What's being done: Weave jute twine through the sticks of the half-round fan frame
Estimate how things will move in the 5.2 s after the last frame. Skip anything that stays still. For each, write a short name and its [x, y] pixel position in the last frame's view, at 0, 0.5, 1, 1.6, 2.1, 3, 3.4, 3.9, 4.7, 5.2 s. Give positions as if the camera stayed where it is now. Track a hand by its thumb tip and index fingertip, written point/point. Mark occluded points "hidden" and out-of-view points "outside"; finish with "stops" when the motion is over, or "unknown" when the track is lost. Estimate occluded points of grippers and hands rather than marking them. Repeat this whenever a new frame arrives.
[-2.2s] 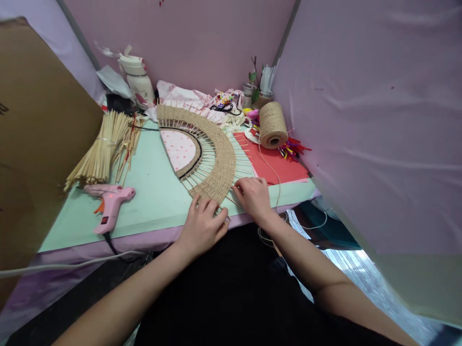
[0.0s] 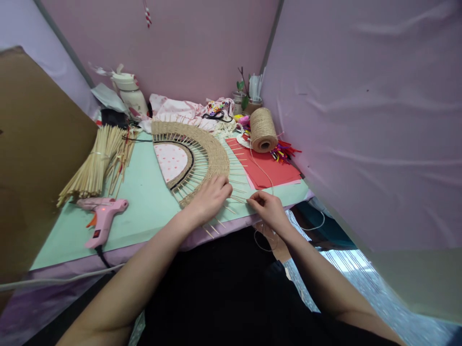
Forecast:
half-round woven fan frame: [204, 163] [206, 165] [207, 168] [207, 167] [206, 166] [206, 167] [208, 169] [212, 176] [208, 177] [206, 179]
strand of jute twine: [250, 201] [240, 184] [242, 184] [238, 186] [254, 191] [252, 190] [258, 182] [251, 181] [256, 175] [259, 166]
left hand: [228, 195]/[229, 196] [228, 204]/[229, 205] [228, 211]/[230, 207] [233, 190]/[221, 178] [231, 191]/[224, 178] [231, 191]/[223, 166] [232, 193]/[224, 168] [230, 204]/[225, 178] [221, 206]/[220, 179] [217, 209]/[217, 179]
right hand: [250, 198]/[251, 203] [239, 181]/[241, 184] [239, 182]/[243, 186] [236, 183]/[241, 188] [254, 190]/[255, 192] [252, 188]/[254, 189] [254, 180]/[258, 183] [250, 178]/[254, 181] [257, 172]/[262, 173] [260, 165]/[267, 164]

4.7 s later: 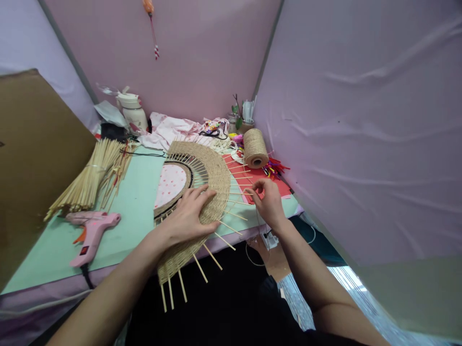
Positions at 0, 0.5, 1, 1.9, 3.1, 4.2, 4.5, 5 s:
half-round woven fan frame: [204, 192] [202, 194] [181, 163] [172, 176] [178, 170] stops
strand of jute twine: [249, 190] [252, 183] [233, 192] [254, 189] [228, 193] [226, 197] [221, 191] [209, 175]
left hand: [216, 221]/[216, 194] [212, 224]/[213, 194] [188, 183]/[188, 153] [160, 186]/[166, 156] [175, 112]/[170, 116] [181, 116]/[177, 116] [176, 116]/[174, 116] [176, 114]/[179, 112]
right hand: [250, 187]/[255, 189] [253, 181]/[259, 181] [207, 125]/[214, 127] [177, 124]/[179, 128] [178, 113]/[181, 118] [170, 68]/[175, 70] [194, 100]/[194, 104] [173, 67]/[174, 72]

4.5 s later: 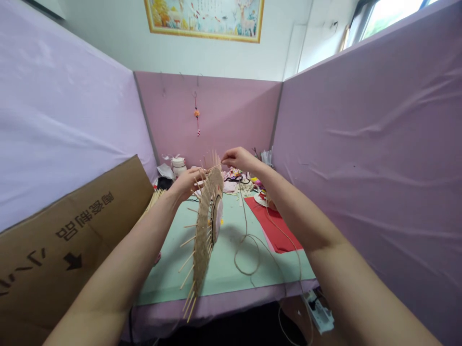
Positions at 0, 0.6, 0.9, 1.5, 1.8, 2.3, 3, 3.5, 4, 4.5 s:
half-round woven fan frame: [209, 213] [210, 212] [210, 213] [210, 213] [212, 213] [210, 213] [197, 195] [184, 170] [244, 146] [223, 183]
strand of jute twine: [245, 235] [234, 219] [234, 219] [242, 230] [242, 230] [242, 229] [245, 218] [236, 213] [267, 217] [241, 231]
left hand: [210, 176]/[209, 175] [210, 174]/[212, 171] [211, 175]/[213, 173] [211, 173]/[212, 165] [215, 169]/[215, 169] [215, 174]/[211, 172] [202, 136]/[199, 140] [145, 114]/[164, 122] [162, 153]/[158, 147] [222, 163]/[226, 149]
right hand: [223, 162]/[222, 165] [210, 146]/[210, 147] [211, 146]/[211, 147] [219, 172]/[220, 176] [220, 170]/[221, 174] [220, 170]/[221, 159] [209, 144]/[210, 144] [209, 127]/[214, 133] [241, 118]/[239, 121] [234, 163]/[232, 164]

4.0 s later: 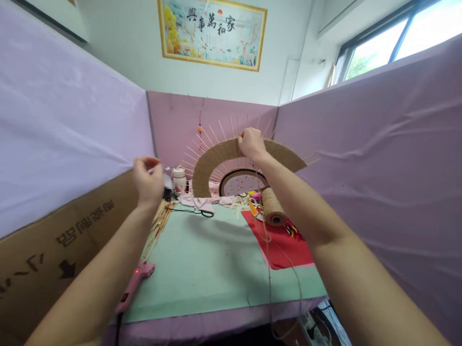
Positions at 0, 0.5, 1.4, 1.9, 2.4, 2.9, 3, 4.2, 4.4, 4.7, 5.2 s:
half-round woven fan frame: [244, 161] [223, 195] [224, 202] stops
strand of jute twine: [264, 231] [238, 244] [245, 245] [250, 245] [275, 228] [273, 226] [269, 227] [283, 239] [261, 242] [259, 242] [257, 243]
left hand: [169, 165]/[166, 159] [223, 176]/[227, 164] [232, 187]/[238, 178] [235, 188]/[242, 173] [237, 186]/[240, 175] [237, 186]/[241, 180] [237, 186]/[240, 181] [237, 186]/[240, 182] [237, 187]/[239, 180] [234, 196]/[243, 186] [235, 199]/[242, 186]
right hand: [242, 137]/[240, 140] [234, 177]/[231, 178] [246, 185]/[246, 182] [247, 189]/[243, 190] [259, 175]/[255, 172] [258, 170]/[255, 171] [255, 166]/[252, 167] [271, 190]/[268, 192] [261, 205]/[257, 206] stops

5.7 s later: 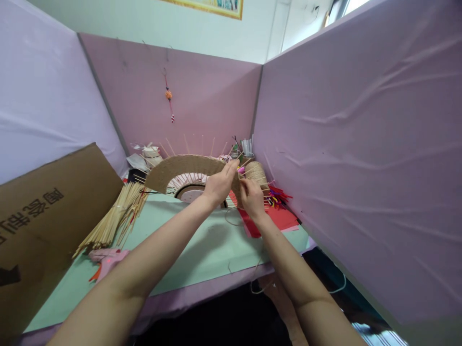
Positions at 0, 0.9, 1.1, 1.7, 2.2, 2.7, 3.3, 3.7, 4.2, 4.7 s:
half-round woven fan frame: [199, 178] [197, 179] [197, 179] [197, 179] [199, 179] [200, 177] [199, 179] [203, 176] [196, 171] [189, 171]
strand of jute twine: [235, 219] [237, 220] [244, 222] [268, 210] [274, 224] [276, 217] [277, 215] [271, 221] [291, 221] [290, 222]
left hand: [228, 176]/[237, 161] [237, 170]/[233, 165] [236, 170]/[233, 166] [235, 171]/[233, 166] [236, 170]/[233, 166] [235, 172]/[231, 158] [247, 184]/[248, 178] [248, 179]/[243, 170] [237, 168]/[229, 161] [238, 161]/[221, 160]
right hand: [242, 184]/[237, 182] [247, 185]/[241, 182] [254, 183]/[250, 182] [265, 181]/[262, 183] [273, 183]/[270, 186] [251, 200]/[248, 202] [256, 200]/[252, 201] [266, 199]/[262, 200] [283, 179]/[281, 183] [275, 183]/[273, 187]

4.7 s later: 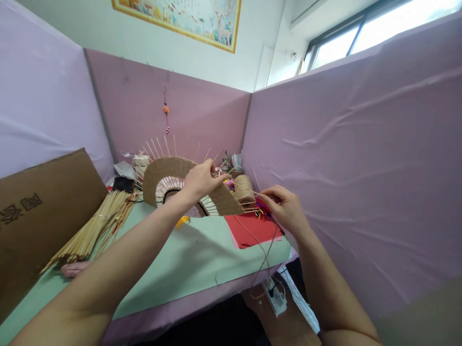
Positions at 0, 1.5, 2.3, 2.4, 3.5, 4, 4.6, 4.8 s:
strand of jute twine: [273, 231] [269, 241] [270, 246] [268, 249] [270, 238] [263, 238] [265, 243] [260, 249]
right hand: [261, 195]/[259, 199] [257, 207]/[249, 205] [256, 208]/[250, 206] [256, 209]/[250, 207] [263, 212]/[255, 216] [258, 213]/[256, 212] [251, 222]/[252, 223] [238, 222]/[240, 222]

